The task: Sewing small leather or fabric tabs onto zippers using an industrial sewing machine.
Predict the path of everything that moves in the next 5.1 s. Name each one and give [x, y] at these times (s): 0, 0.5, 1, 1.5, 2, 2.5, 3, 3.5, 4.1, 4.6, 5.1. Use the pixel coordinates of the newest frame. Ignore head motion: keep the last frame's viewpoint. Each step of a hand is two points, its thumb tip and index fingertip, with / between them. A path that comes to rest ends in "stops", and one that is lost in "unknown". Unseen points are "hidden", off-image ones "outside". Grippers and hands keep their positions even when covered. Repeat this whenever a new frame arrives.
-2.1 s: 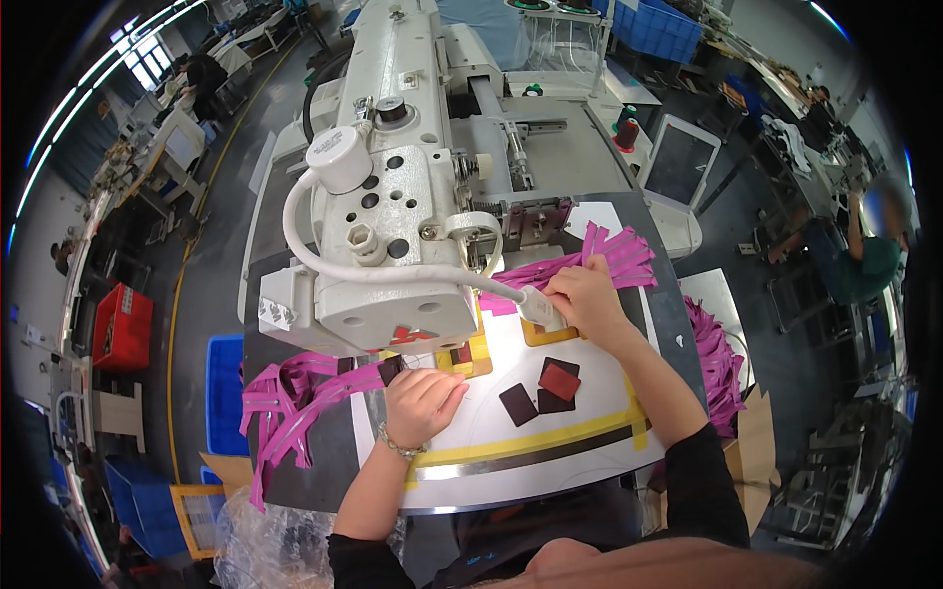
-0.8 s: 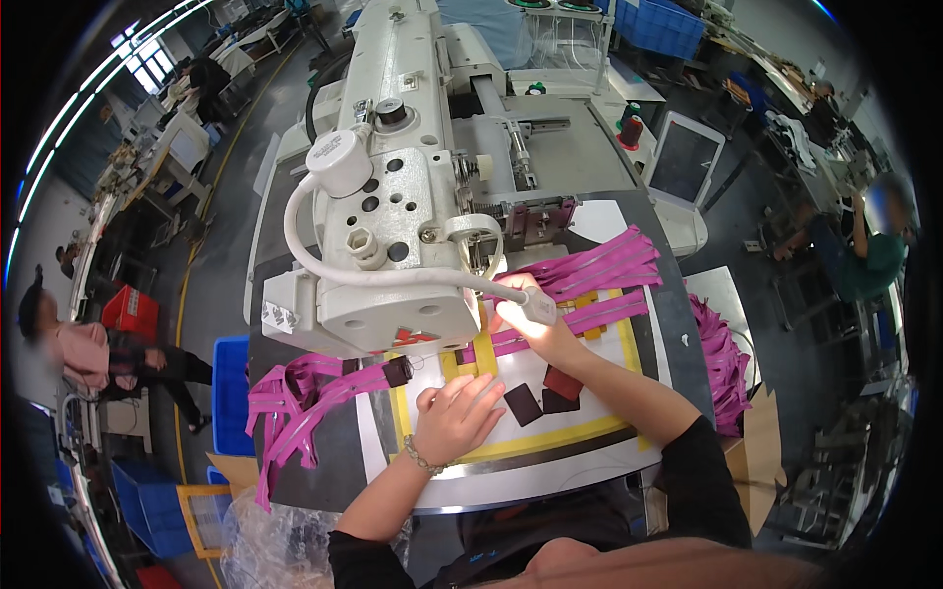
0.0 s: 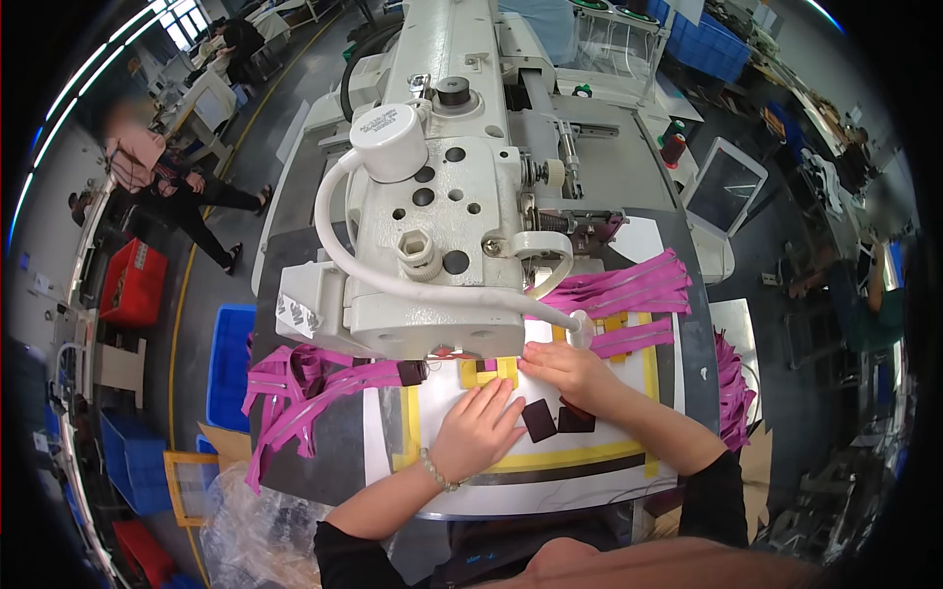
pink zipper: [584, 349] [587, 347] [591, 349] [590, 348] [582, 349] [585, 349] [588, 348] [609, 349] [605, 351] [638, 344] [645, 341]
right hand: [549, 378]/[524, 364] [550, 377]/[526, 361] [554, 378]/[526, 365] [552, 378]/[526, 364] [533, 378]/[514, 367] [531, 378]/[513, 366] [535, 382]/[514, 370] [531, 395]/[513, 380] [531, 395]/[512, 379] [543, 392]/[528, 377] [544, 393]/[530, 376]

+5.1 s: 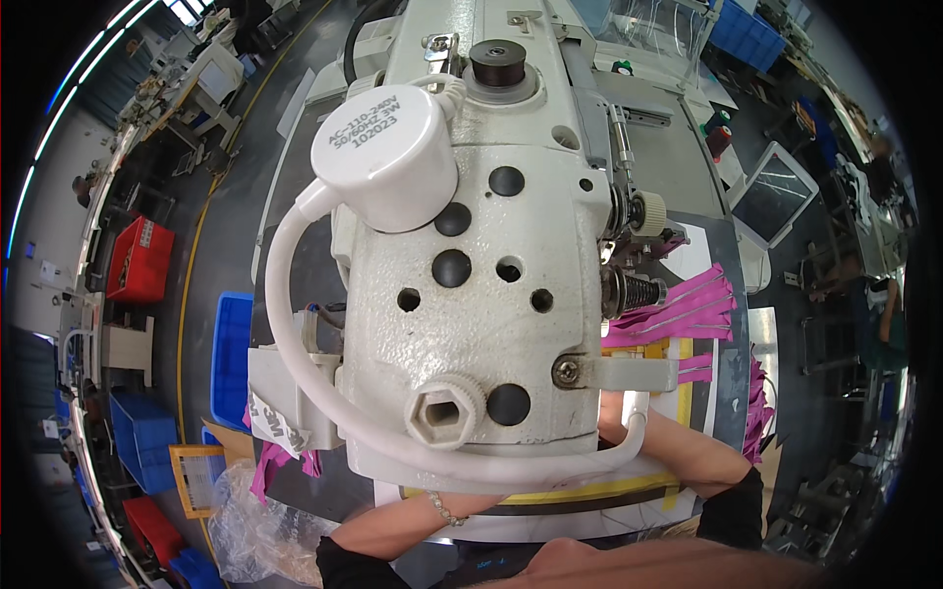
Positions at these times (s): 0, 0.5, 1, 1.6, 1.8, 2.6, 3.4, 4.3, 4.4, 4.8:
pink zipper: [682, 370] [685, 368] [687, 369] [648, 373] [628, 374] [618, 377] [616, 376] [643, 374] [643, 373] [621, 375]
left hand: [528, 469]/[534, 445] [513, 466]/[521, 442] [524, 466]/[533, 441] [540, 457]/[540, 422] [521, 444]/[523, 419] [503, 417]/[499, 402] [493, 418]/[492, 395] [488, 417]/[488, 382] [488, 418]/[495, 388] [490, 416]/[501, 393]

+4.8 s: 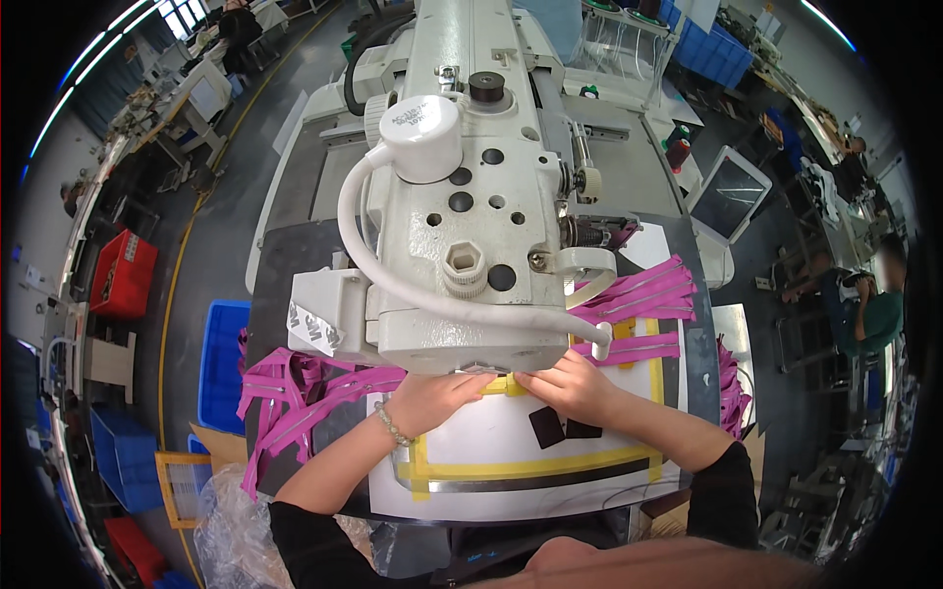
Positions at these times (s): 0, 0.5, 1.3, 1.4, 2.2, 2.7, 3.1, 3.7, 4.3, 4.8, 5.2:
left hand: [476, 400]/[486, 377] [477, 393]/[491, 368] [475, 401]/[481, 375] [474, 401]/[484, 377] [477, 394]/[495, 371] [481, 392]/[497, 370] [477, 393]/[480, 370] [465, 390]/[488, 364] [467, 386]/[484, 363] [417, 370]/[411, 355] [433, 381]/[433, 356]
right hand: [540, 386]/[525, 375] [536, 390]/[526, 375] [533, 394]/[523, 377] [534, 395]/[523, 378] [533, 394]/[521, 377] [527, 385]/[506, 364] [519, 389]/[506, 362] stops

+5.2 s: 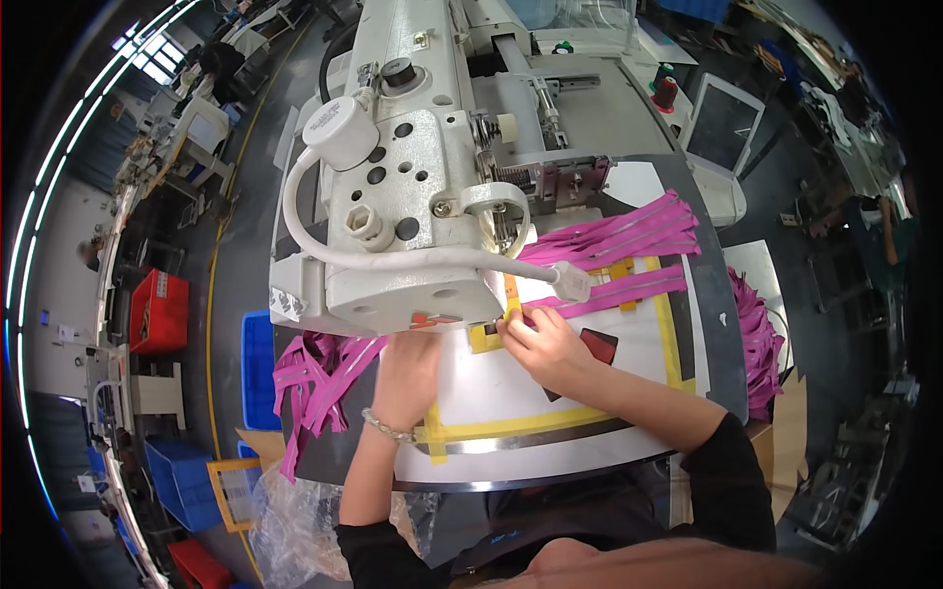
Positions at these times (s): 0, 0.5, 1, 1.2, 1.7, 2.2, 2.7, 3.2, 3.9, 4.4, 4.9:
pink zipper: [598, 296] [595, 297] [595, 297] [596, 295] [595, 296] [594, 295] [589, 281] [595, 271] [599, 290] stops
pink zipper with dark tab: [343, 377] [339, 380] [339, 380] [339, 380] [339, 380] [339, 380] [339, 382] [337, 377] [349, 396] [338, 402] [340, 426]
left hand: [440, 350]/[437, 327] [470, 360]/[472, 327] [482, 362]/[487, 327] [482, 359]/[488, 325] [479, 358]/[487, 326] [474, 356]/[482, 325] [457, 344]/[451, 315] [434, 300]/[456, 281] [474, 351]/[456, 307] [491, 360]/[459, 301] [465, 335]/[452, 310]
right hand: [519, 347]/[507, 326] [519, 347]/[506, 325] [520, 347]/[506, 324] [519, 349]/[506, 324] [520, 346]/[505, 324] [517, 348]/[505, 329] [520, 341]/[500, 325] [532, 333]/[508, 314] [528, 352]/[514, 331] [520, 337]/[514, 309] [525, 313]/[530, 272]

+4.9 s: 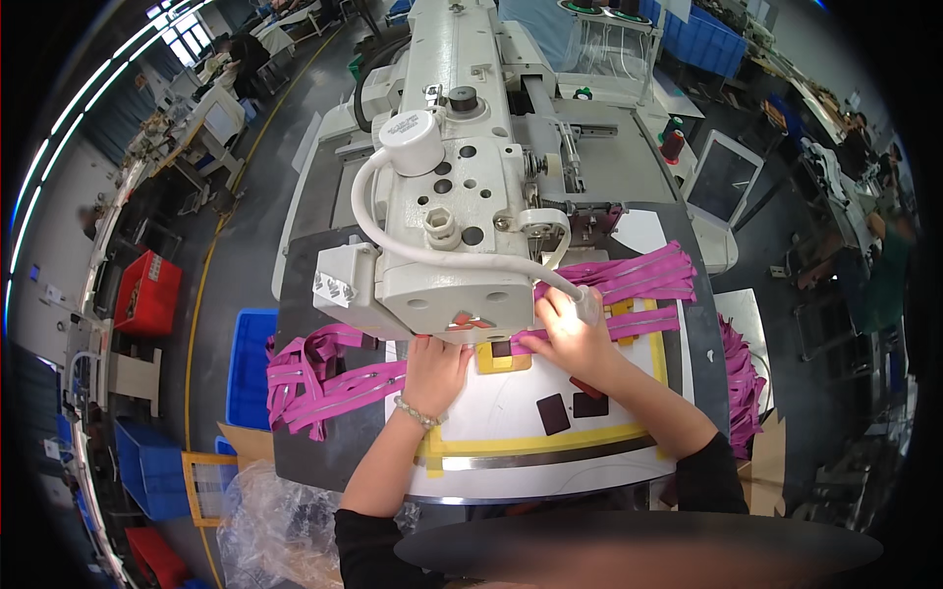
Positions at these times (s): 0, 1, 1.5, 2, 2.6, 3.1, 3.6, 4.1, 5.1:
pink zipper: [604, 328] [605, 394] [620, 354] [555, 467] [503, 476] [507, 476] [518, 468] stops
dark leather tab: [501, 349] [513, 379] [543, 327] [513, 405] [490, 405] [491, 404] [499, 397] stops
left hand: [473, 354]/[463, 329] [501, 382]/[502, 356] [506, 373]/[507, 343] [491, 377]/[505, 368] [496, 386]/[492, 390] [477, 364]/[489, 377] [484, 374]/[485, 384] [483, 383]/[488, 379] [495, 373]/[464, 387]
right hand: [531, 339]/[541, 301] [522, 400]/[559, 412] [559, 344]/[581, 354] [516, 447]/[503, 460] [491, 423]/[480, 433] [495, 421]/[485, 436] [503, 406]/[485, 418] [505, 405]/[491, 414] [506, 399]/[500, 414]

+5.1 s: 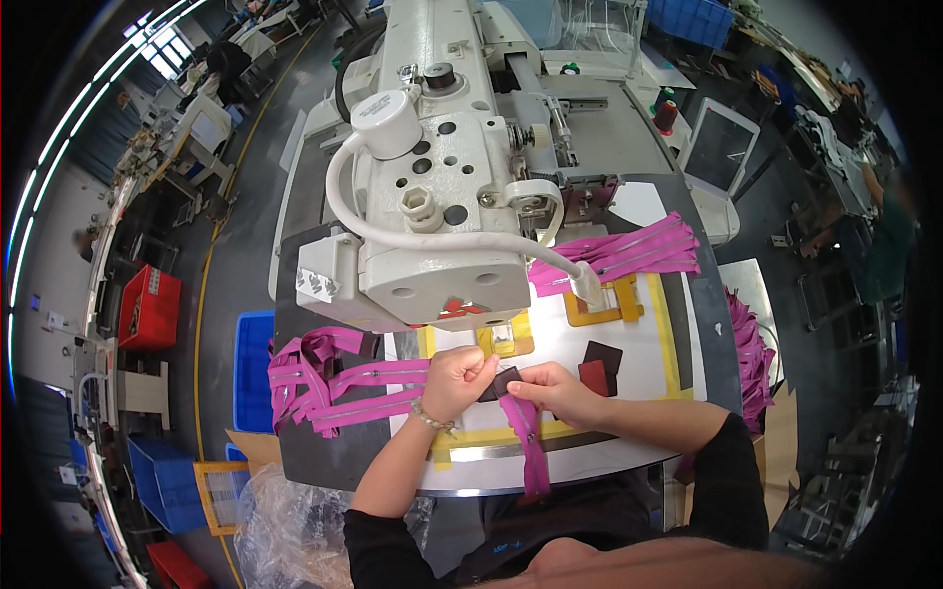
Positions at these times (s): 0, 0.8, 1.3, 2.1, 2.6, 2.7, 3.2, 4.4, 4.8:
pink zipper: [533, 456] [526, 457] [524, 457] [523, 457] [509, 474] stops
red-backed leather tab: [592, 377] [592, 377] [592, 377] [592, 377] [592, 377] [592, 377] [594, 385] [502, 356] [506, 355]
dark leather tab: [507, 381] [507, 379] [501, 376] [502, 373] [511, 420] stops
left hand: [496, 360]/[465, 376] [496, 371]/[485, 382] [497, 372]/[474, 382] [499, 370]/[482, 378] [490, 363]/[486, 360] stops
right hand: [509, 386]/[504, 402] [508, 393]/[499, 405] [505, 408]/[501, 410] [506, 408]/[507, 403] [558, 398]/[546, 360] [583, 387]/[575, 346] [590, 398]/[589, 374] [515, 368]/[508, 356] [515, 369]/[509, 354]

